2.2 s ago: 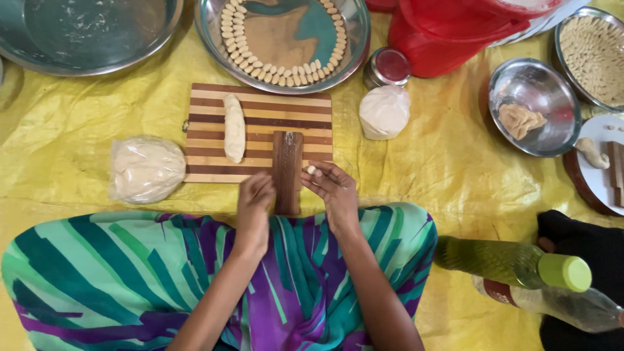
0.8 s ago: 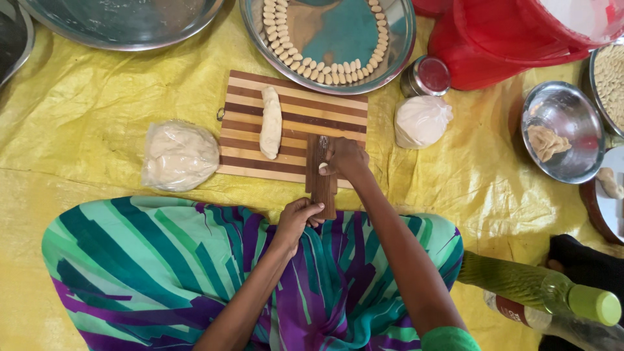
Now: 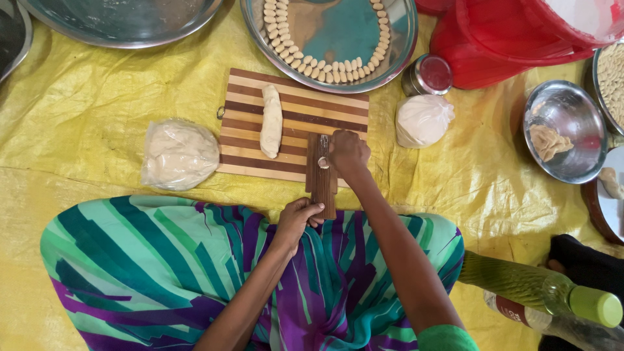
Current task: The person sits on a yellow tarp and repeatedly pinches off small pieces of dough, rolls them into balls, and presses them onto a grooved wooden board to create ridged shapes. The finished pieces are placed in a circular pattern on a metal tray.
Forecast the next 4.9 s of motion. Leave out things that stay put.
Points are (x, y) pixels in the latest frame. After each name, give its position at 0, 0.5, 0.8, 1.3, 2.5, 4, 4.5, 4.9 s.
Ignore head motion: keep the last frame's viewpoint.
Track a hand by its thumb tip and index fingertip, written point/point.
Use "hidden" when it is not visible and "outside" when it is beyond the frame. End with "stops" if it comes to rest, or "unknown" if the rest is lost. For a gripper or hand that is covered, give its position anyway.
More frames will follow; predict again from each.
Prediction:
grooved wooden board: (322, 175) (322, 174) (322, 176) (322, 175) (323, 151) (319, 144) (314, 145) (330, 161)
dough log: (272, 122) (272, 122) (272, 122) (272, 122) (272, 122) (272, 122) (272, 122) (284, 136)
small dough piece: (324, 163) (325, 151) (327, 148) (326, 149) (377, 65) hidden hidden hidden
left hand: (322, 205)/(319, 213) (322, 205)/(319, 214) (323, 209)/(319, 217) (323, 209)/(322, 218) (327, 215)/(321, 218) (330, 217)/(323, 219) (329, 216)/(322, 215) (303, 208)/(308, 209)
right hand: (323, 164)/(336, 153) (328, 147)/(336, 143) (329, 136)/(336, 133) (329, 151)/(333, 148) (387, 56)/(377, 56) (381, 72)/(379, 68) (351, 73)/(350, 64) (277, 167)/(297, 148)

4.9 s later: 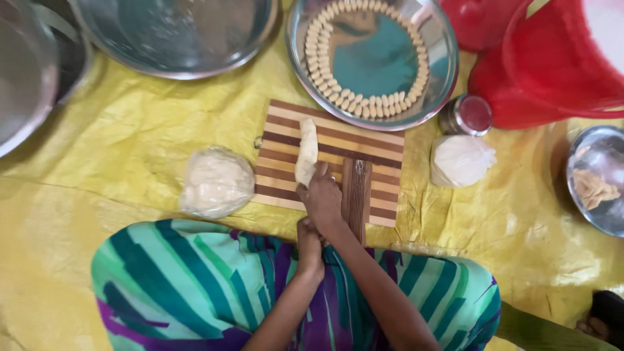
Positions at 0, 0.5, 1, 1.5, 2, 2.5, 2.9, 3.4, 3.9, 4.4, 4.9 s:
dough log: (307, 154) (332, 263) (324, 260) (322, 255) (326, 257) (324, 253) (323, 253) (323, 255) (319, 218) (279, 146) (284, 148)
small dough piece: hidden hidden hidden hidden hidden hidden hidden hidden (397, 197) (389, 196) (382, 202)
left hand: (320, 223)/(325, 224) (343, 220)/(369, 221) (347, 226)/(351, 223) (342, 219)/(341, 219) (351, 227)/(348, 217) (342, 219)/(344, 217) (347, 221)/(346, 219) (345, 225)/(344, 224) (327, 183)/(323, 174) (312, 133)/(289, 107) (322, 211)/(316, 200)
right hand: (298, 183)/(318, 165) (367, 232)/(356, 221) (354, 234)/(355, 224) (352, 231)/(348, 216) (355, 216)/(356, 214) (351, 230)/(349, 210) (350, 225)/(353, 215) (352, 225)/(352, 219) (392, 201)/(394, 194) (387, 200)/(388, 192) (383, 205)/(389, 206)

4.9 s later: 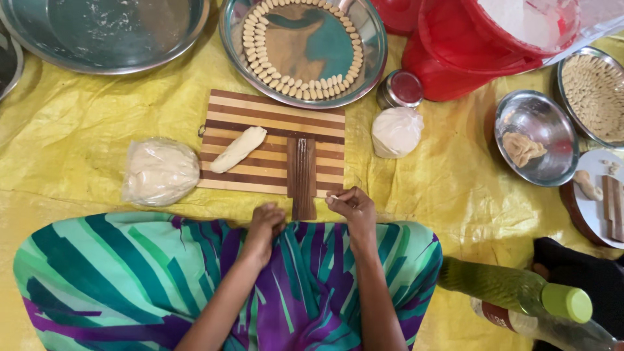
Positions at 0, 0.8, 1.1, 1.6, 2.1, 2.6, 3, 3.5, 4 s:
small dough piece: (332, 198) (323, 203) (322, 199) (318, 200) (322, 205) stops
left hand: (282, 215)/(277, 206) (296, 214)/(294, 209) stops
right hand: (332, 201)/(339, 201) (326, 201)/(326, 198) (325, 202)/(326, 197) (325, 200)/(321, 200) (320, 206)/(321, 201) (326, 200)/(322, 201) (321, 203)/(323, 200) (325, 202)/(321, 204) (320, 207)/(318, 207)

